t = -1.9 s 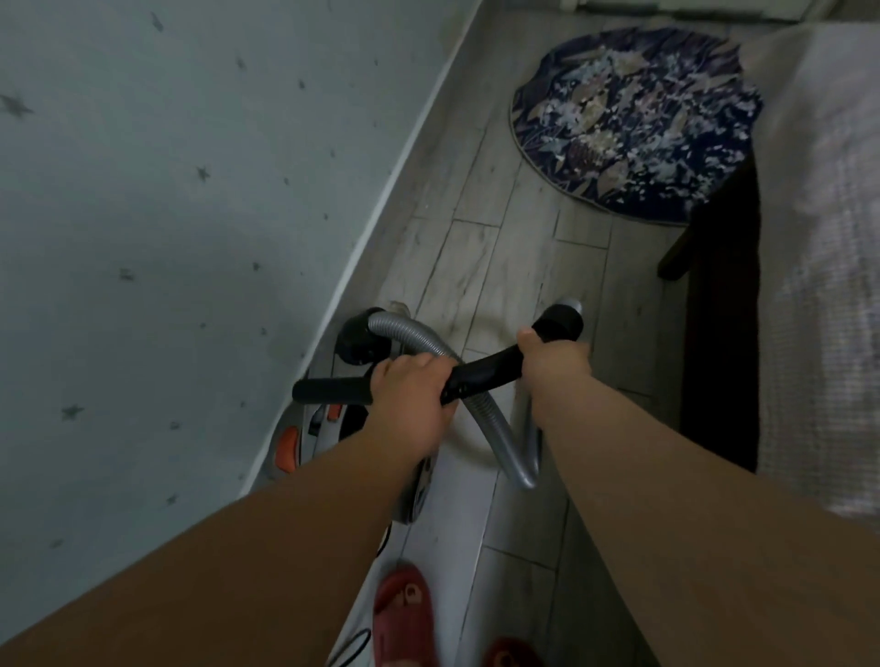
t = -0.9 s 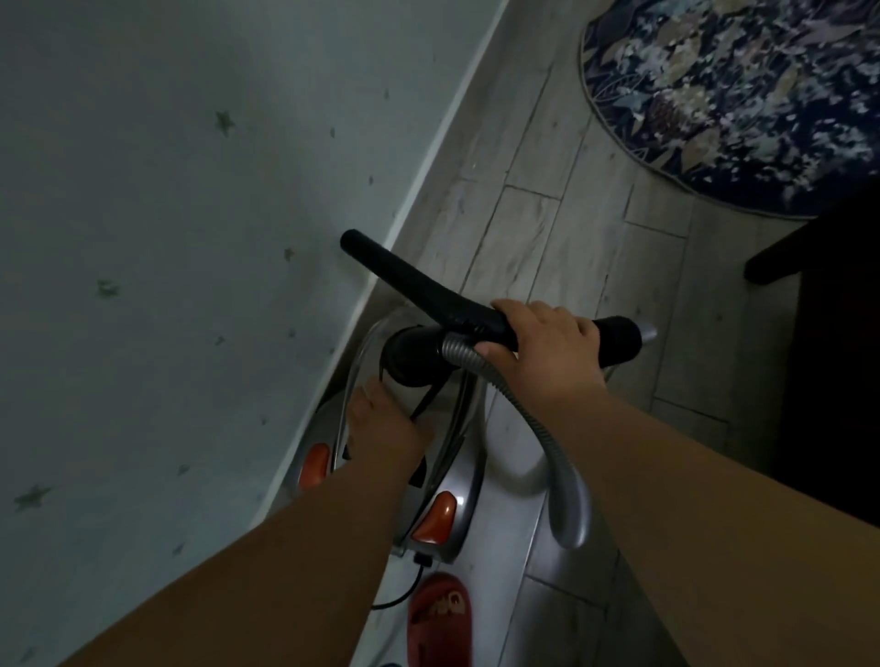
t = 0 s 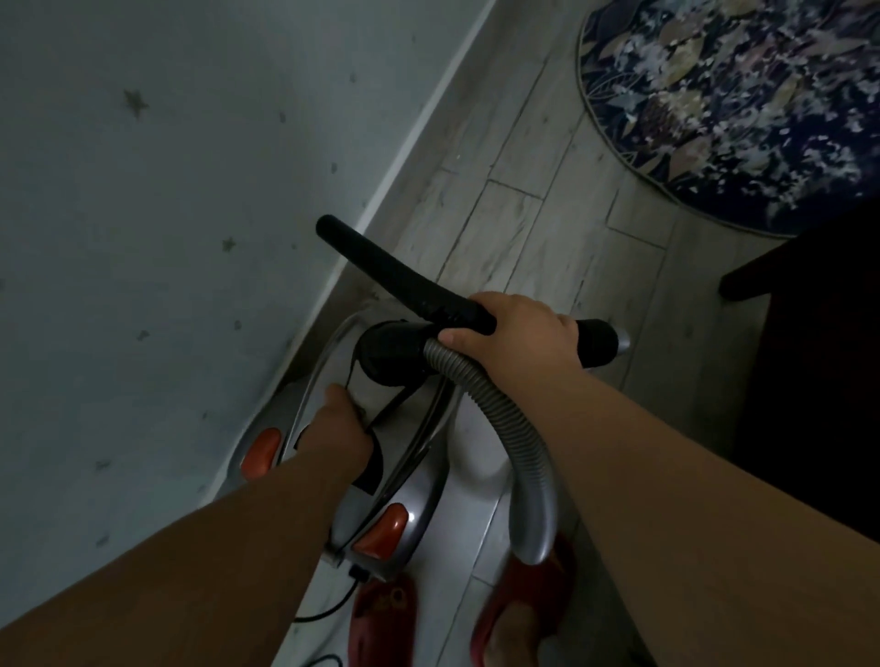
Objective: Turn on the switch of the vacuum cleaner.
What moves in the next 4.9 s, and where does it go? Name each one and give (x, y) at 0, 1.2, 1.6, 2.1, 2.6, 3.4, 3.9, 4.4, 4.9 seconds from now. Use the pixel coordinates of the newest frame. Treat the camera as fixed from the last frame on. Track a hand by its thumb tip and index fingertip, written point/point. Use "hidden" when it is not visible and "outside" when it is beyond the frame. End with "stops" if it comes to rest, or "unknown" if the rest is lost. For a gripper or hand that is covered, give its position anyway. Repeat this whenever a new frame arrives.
gray canister vacuum cleaner: (369, 440) (621, 48) (616, 48) (590, 39) (582, 47) (680, 22) stops
black vacuum nozzle handle with gray hose: (465, 314) outside outside outside outside outside outside outside outside
left hand: (355, 422)/(341, 407) (584, 81)/(577, 68) (582, 78)/(576, 68) (562, 65)/(559, 58) (571, 65)/(561, 50) (516, 66)/(493, 70) (523, 69)/(484, 83) outside outside
right hand: (439, 320)/(460, 305) outside outside outside outside outside outside outside outside

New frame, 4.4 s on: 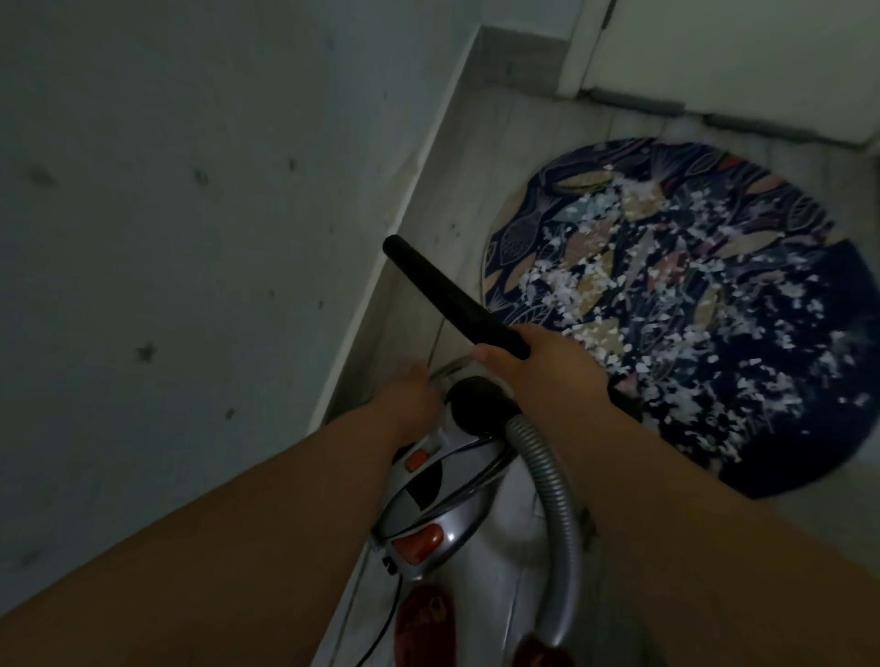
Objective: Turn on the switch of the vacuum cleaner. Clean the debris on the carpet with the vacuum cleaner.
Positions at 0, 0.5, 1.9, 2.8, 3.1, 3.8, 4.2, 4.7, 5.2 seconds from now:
black vacuum nozzle handle with gray hose: (498, 334) outside hidden hidden hidden outside outside outside outside
left hand: (450, 378)/(430, 373) outside unknown

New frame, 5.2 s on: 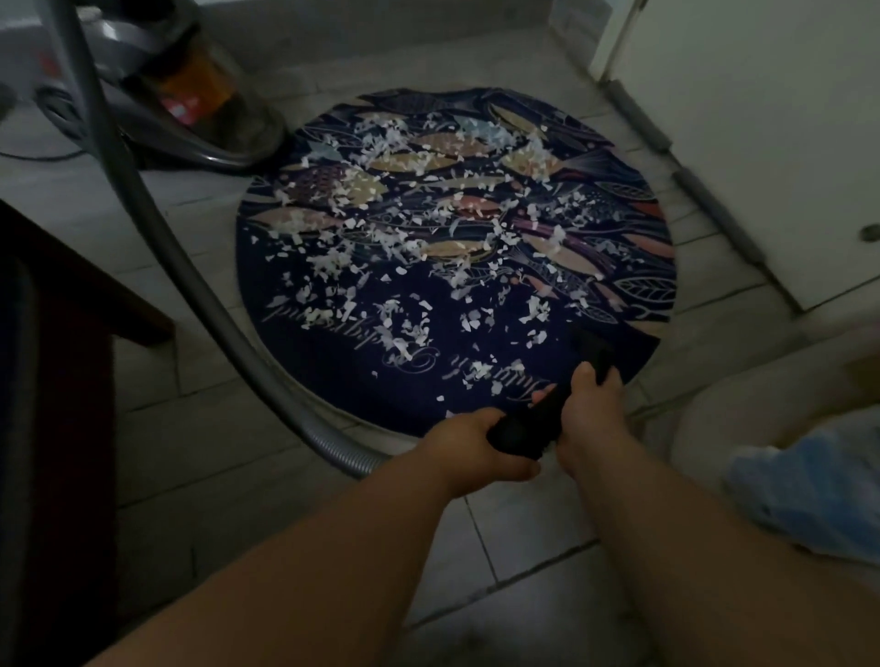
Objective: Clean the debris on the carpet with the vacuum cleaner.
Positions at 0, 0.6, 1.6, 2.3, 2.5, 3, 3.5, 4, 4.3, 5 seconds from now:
black vacuum nozzle handle with gray hose: (553, 406) (555, 415) (544, 463) (499, 496) (499, 494) (495, 505) (481, 520) (454, 544) (435, 550) (468, 513)
left hand: (540, 468)/(520, 432) (540, 467)/(531, 434) (540, 532)/(519, 492) (480, 567)/(465, 530) (484, 568)/(467, 532) (485, 575)/(464, 537) (469, 595)/(448, 561) (442, 628)/(421, 593) (425, 635)/(404, 601) (468, 588)/(443, 563)
right hand: (583, 368)/(602, 366) (588, 380)/(608, 382) (571, 424)/(590, 418) (532, 457)/(555, 449) (536, 456)/(559, 449) (531, 462)/(553, 453) (516, 473)/(539, 466) (486, 490)/(511, 481) (471, 492)/(498, 483) (489, 458)/(516, 447)

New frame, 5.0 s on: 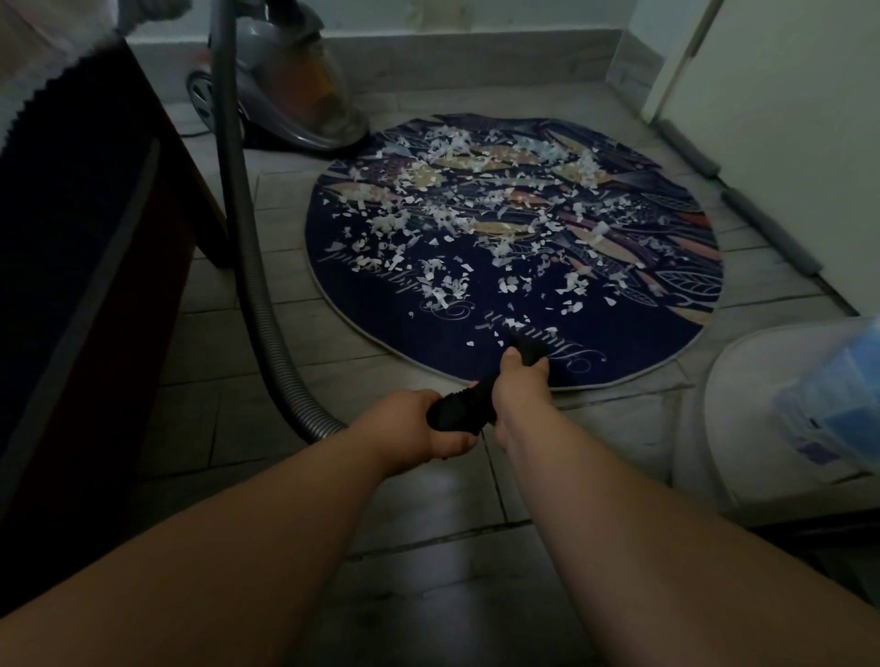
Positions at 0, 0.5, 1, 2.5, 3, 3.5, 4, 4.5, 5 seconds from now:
black vacuum nozzle handle with gray hose: (484, 395) (463, 389) (444, 391) (505, 389) (572, 399) (563, 377) (498, 357) (467, 314) (457, 262)
left hand: (476, 438)/(453, 425) (455, 432)/(435, 426) (434, 440)/(399, 410) (494, 436)/(475, 400) (562, 447)/(533, 405) (556, 418)/(523, 385) (495, 404)/(463, 374) (461, 388)/(425, 341) (451, 350)/(412, 291)
right hand: (512, 353)/(540, 362) (456, 359)/(517, 360) (441, 360)/(498, 358) (509, 356)/(565, 361) (584, 371)/(639, 383) (572, 348)/(623, 354) (498, 327)/(551, 326) (475, 275)/(539, 267) (448, 209)/(522, 205)

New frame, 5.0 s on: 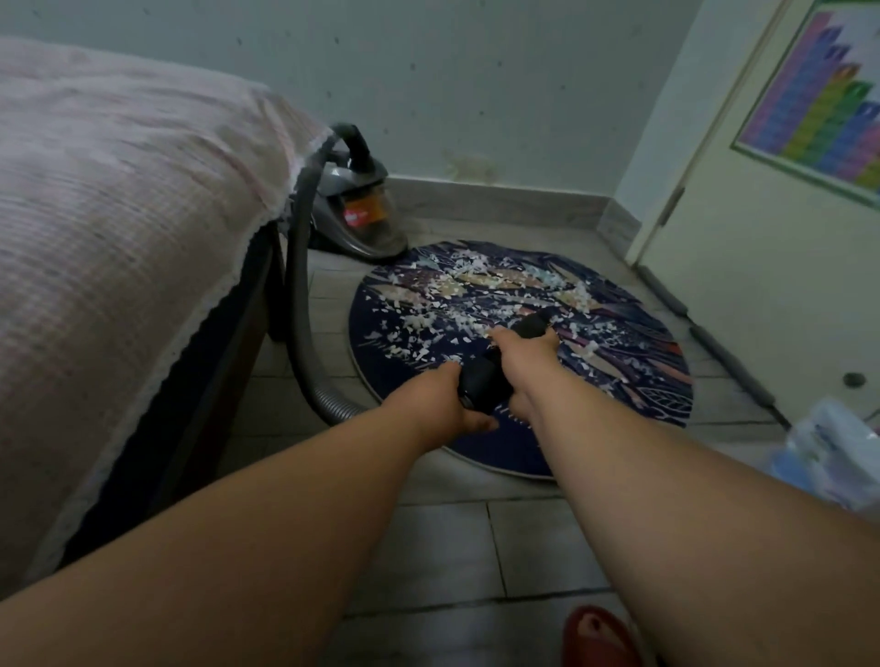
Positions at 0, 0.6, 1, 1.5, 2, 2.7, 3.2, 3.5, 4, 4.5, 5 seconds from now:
black vacuum nozzle handle with gray hose: (498, 366) (514, 392) (519, 407) (512, 421) (483, 421) (482, 417) (505, 409) (485, 401) (505, 399) (468, 397) (510, 394)
left hand: (496, 424)/(468, 382) (523, 432)/(492, 405) (530, 445)/(499, 422) (523, 460)/(493, 435) (496, 459)/(467, 430) (496, 454)/(466, 429) (514, 445)/(483, 422) (496, 436)/(466, 413) (514, 434)/(484, 411) (481, 430)/(452, 406) (519, 428)/(491, 406)
right hand: (494, 331)/(541, 332) (505, 366)/(536, 370) (514, 388)/(534, 382) (506, 400)/(527, 389) (475, 396)/(492, 387) (476, 392)/(491, 387) (499, 386)/(516, 382) (481, 378)/(497, 373) (502, 377)/(518, 374) (464, 377)/(472, 373) (507, 373)/(526, 369)

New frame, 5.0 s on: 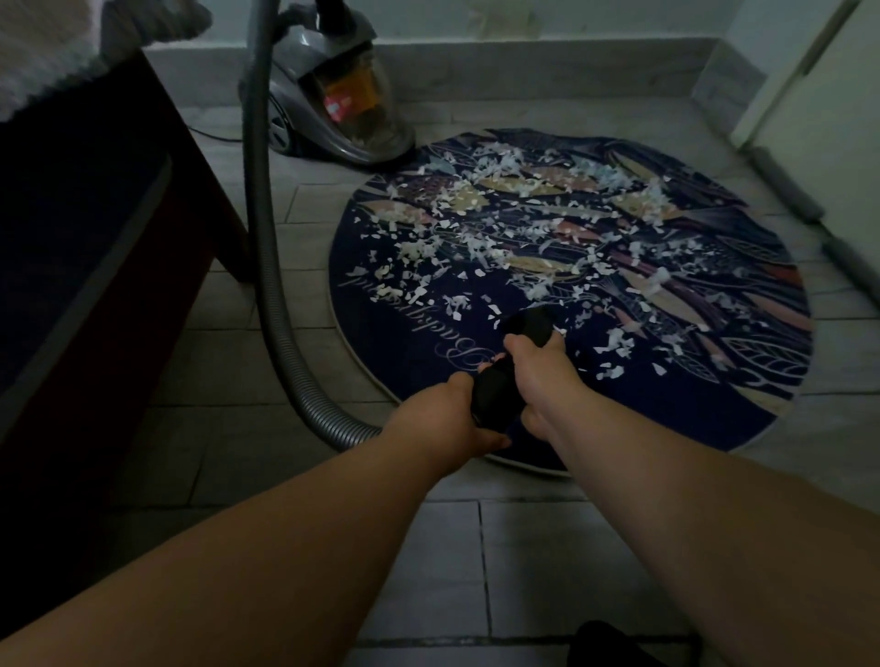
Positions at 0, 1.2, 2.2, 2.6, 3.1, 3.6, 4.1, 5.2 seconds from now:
black vacuum nozzle handle with gray hose: (505, 374) (491, 349) (371, 338) (430, 340) (458, 317) (481, 280) (448, 296) (419, 305)
left hand: (507, 437)/(470, 395) (491, 407)/(454, 372) (377, 386)/(345, 358) (435, 393)/(404, 363) (455, 386)/(419, 345) (489, 372)/(437, 312) (444, 381)/(402, 325) (409, 355)/(388, 321)
right hand: (503, 340)/(541, 328) (490, 319)/(522, 307) (362, 307)/(392, 293) (429, 309)/(455, 295) (451, 279)/(497, 274) (463, 235)/(538, 236) (409, 273)/(496, 257) (404, 288)/(472, 282)

